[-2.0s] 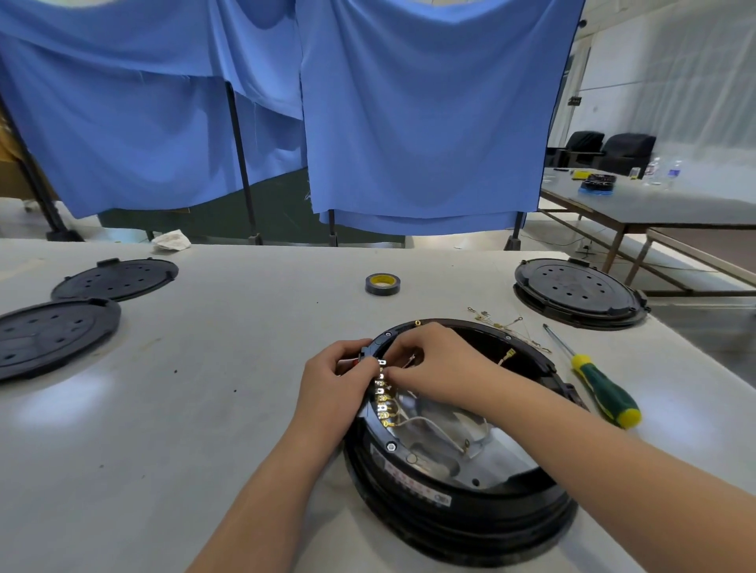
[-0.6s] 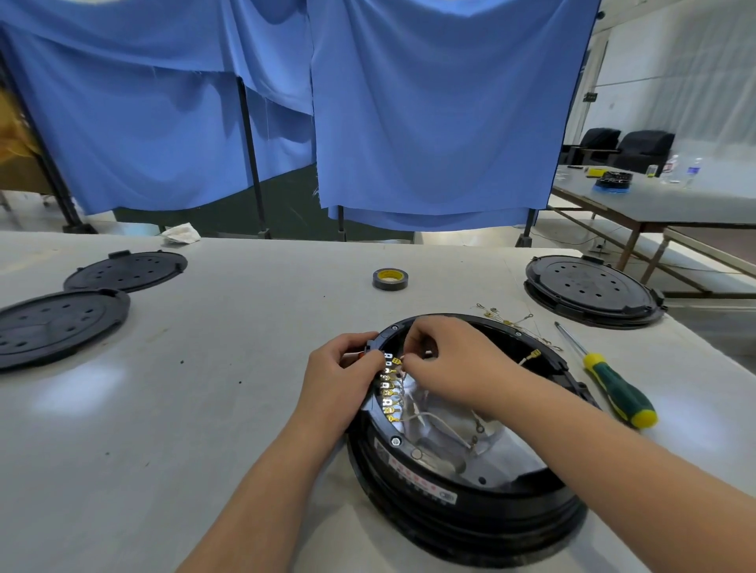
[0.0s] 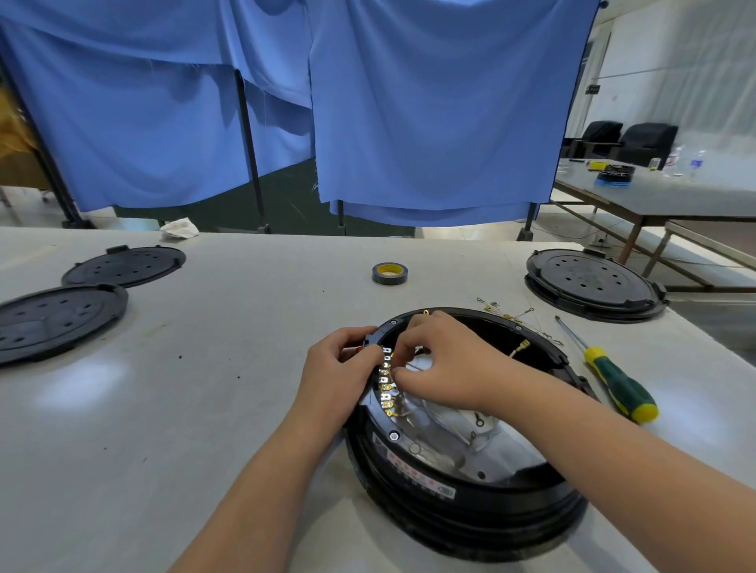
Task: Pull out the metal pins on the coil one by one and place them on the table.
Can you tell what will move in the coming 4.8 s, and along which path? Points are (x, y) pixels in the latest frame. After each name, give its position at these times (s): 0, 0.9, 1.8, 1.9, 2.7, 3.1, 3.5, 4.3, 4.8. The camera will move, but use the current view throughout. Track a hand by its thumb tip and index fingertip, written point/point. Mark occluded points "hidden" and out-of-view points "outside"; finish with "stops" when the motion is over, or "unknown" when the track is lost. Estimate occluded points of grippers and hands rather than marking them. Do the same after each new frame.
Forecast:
right hand: (389, 370)/(390, 373) (386, 370)/(402, 375) (399, 356)/(395, 351) (396, 361)/(391, 363) (395, 387)/(403, 398) (396, 389)/(412, 399) (406, 385)/(409, 398) (400, 404)/(396, 410) (400, 408)/(417, 417)

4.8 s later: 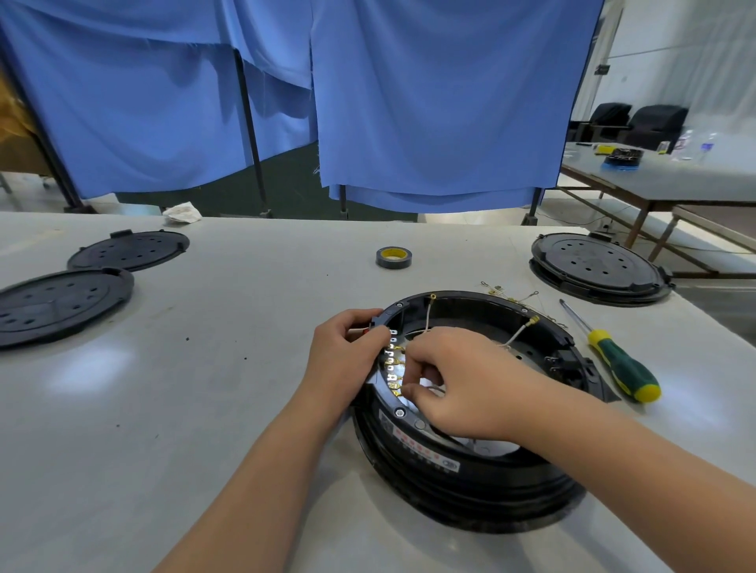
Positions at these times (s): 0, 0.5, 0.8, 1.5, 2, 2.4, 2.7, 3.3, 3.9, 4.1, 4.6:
white wire with brass pin: hidden hidden hidden hidden (425, 398) (427, 399) (465, 391) (555, 266) (500, 298) (504, 298) hidden
bunch of white wires with brass pins: (517, 333) (517, 333) (517, 333) (517, 333) (517, 333) (517, 333) (517, 333) (517, 333) (517, 333) (517, 333) (486, 377)
right hand: (406, 387)/(422, 395) (405, 389)/(424, 393) (405, 384)/(414, 388) (406, 383)/(421, 390) (407, 384)/(423, 391) (412, 385)/(427, 391) (431, 362)/(441, 371) (519, 229)/(515, 229) (521, 289)/(512, 290) (520, 291)/(509, 286) (428, 290)/(426, 295)

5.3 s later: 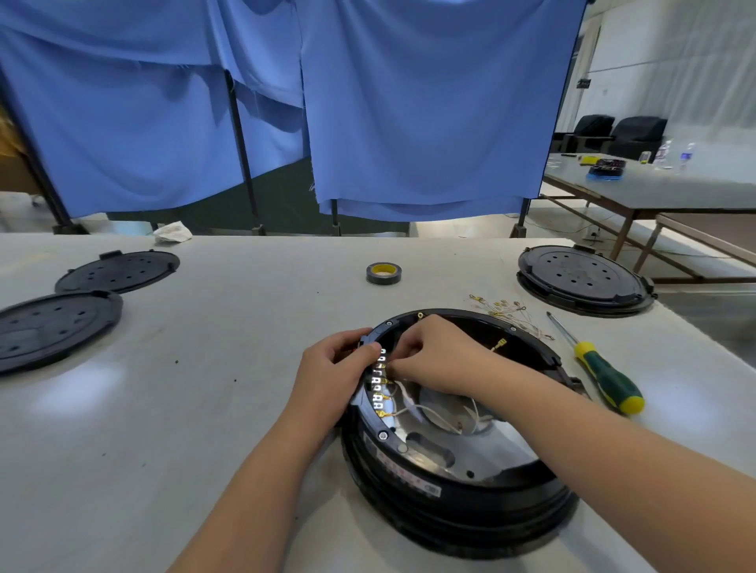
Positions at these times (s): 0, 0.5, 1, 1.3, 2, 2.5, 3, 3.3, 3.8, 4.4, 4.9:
bunch of white wires with brass pins: (443, 417) (444, 419) (444, 420) (444, 420) (452, 423) (462, 389) (489, 363) stops
left hand: (379, 346)/(384, 330) (377, 349)/(390, 350) (378, 349)/(395, 342) stops
right hand: (387, 366)/(386, 373) (404, 367)/(404, 377) (387, 370)/(381, 375) (387, 378)/(386, 384) (387, 368)/(382, 371) (389, 394)/(391, 404) (392, 394)/(401, 401) (393, 395)/(400, 401) (399, 394)/(396, 401) (397, 393)/(394, 397) (379, 397)/(377, 404)

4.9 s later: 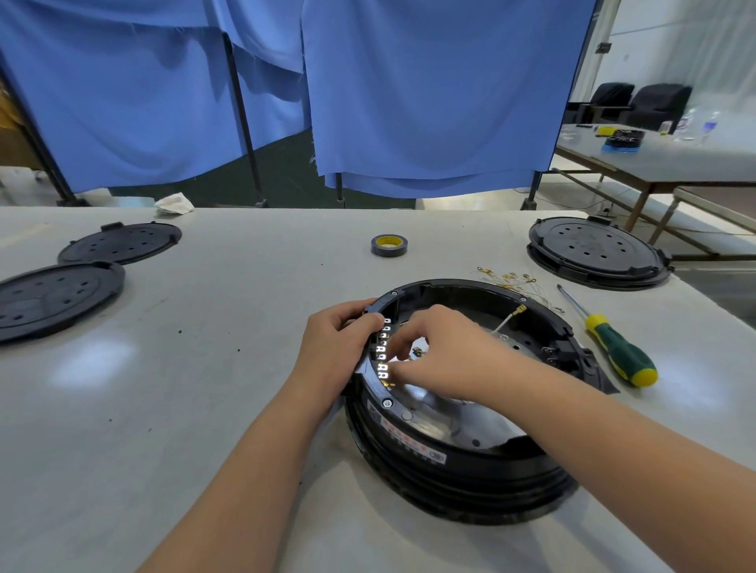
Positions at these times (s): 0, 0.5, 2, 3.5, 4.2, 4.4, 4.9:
bunch of white wires with brass pins: (496, 333) (496, 330) (493, 327) (490, 322) (506, 333) (503, 333) (454, 361)
right hand: (383, 366)/(381, 373) (388, 360)/(386, 372) (379, 380)/(395, 385) (391, 376)/(403, 382) (393, 376)/(412, 384) (394, 375)/(415, 382) (402, 291)/(409, 299)

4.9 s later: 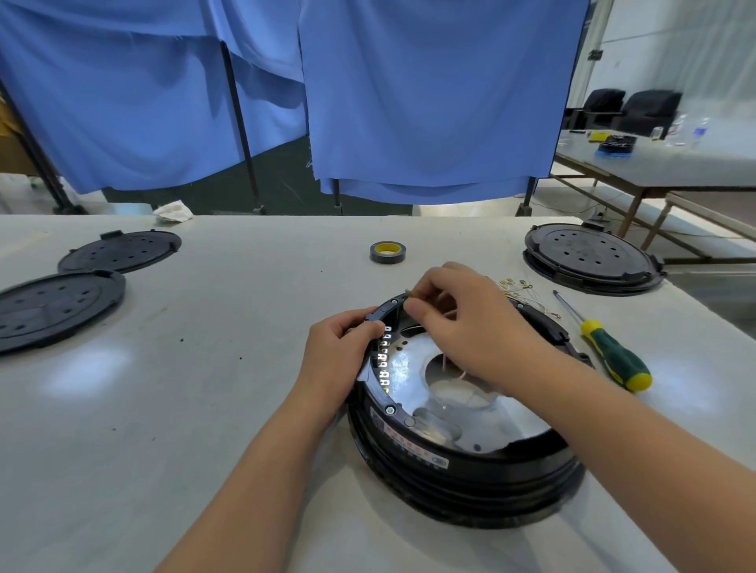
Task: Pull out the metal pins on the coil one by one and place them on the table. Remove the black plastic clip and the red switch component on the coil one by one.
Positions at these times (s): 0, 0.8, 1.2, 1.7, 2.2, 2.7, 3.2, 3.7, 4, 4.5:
round black coil housing: (468, 405) (468, 405) (468, 405) (468, 405) (468, 405) (468, 405) (468, 404) (464, 399) (457, 388) (435, 383)
bunch of white wires with brass pins: (455, 369) (496, 259) (520, 286) (552, 286) (565, 271) (556, 283) stops
left hand: (381, 327)/(396, 311) (383, 328)/(400, 311) (382, 330)/(395, 313) (381, 328)/(396, 310) (381, 326)/(395, 307) (381, 328)/(397, 311) (380, 329)/(395, 311) (375, 327)/(387, 306) (367, 322)/(376, 300) (351, 314)/(361, 304)
right hand: (404, 300)/(410, 308) (438, 212)/(435, 214) (486, 270)/(488, 272) (500, 299)/(489, 295) (484, 278)/(471, 277) (439, 373)/(426, 370) (525, 356)/(528, 293) (534, 356)/(517, 286) (522, 344)/(510, 275) (493, 329)/(480, 292)

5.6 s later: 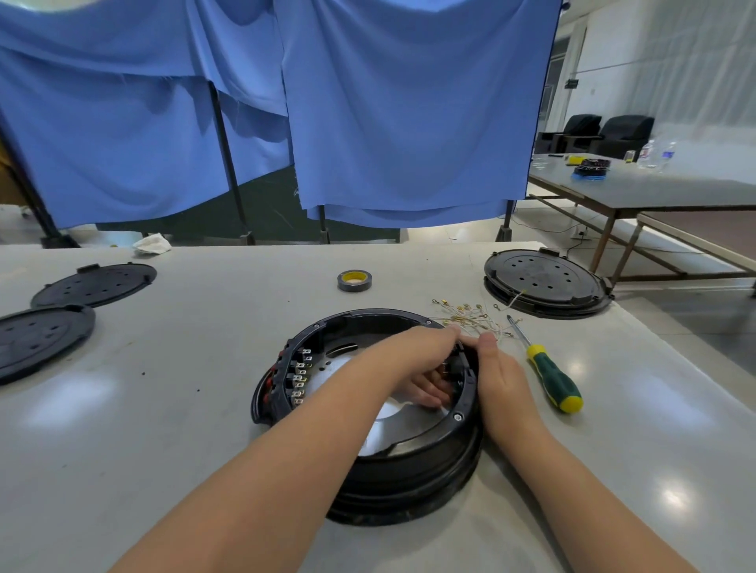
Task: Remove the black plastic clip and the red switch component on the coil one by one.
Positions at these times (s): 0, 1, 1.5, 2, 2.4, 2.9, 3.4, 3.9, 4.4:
black plastic clip: (459, 363) (460, 358) (457, 338) (455, 334) (459, 341) (457, 315) (469, 316) (497, 332) (495, 336)
left hand: (458, 325)/(451, 373) (459, 332)/(449, 368) (466, 325)/(454, 356) (464, 322)/(453, 351) (481, 331)/(453, 351) (471, 301)/(461, 332) (482, 316)/(476, 334) (401, 324)/(403, 302) (295, 350)/(309, 320)
right hand: (487, 330)/(444, 330) (489, 337)/(444, 346) (487, 337)/(452, 363) (484, 338)/(452, 362) (485, 345)/(454, 363) (469, 331)/(447, 346) (461, 336)/(469, 321) (497, 334)/(495, 329) (499, 336)/(495, 323)

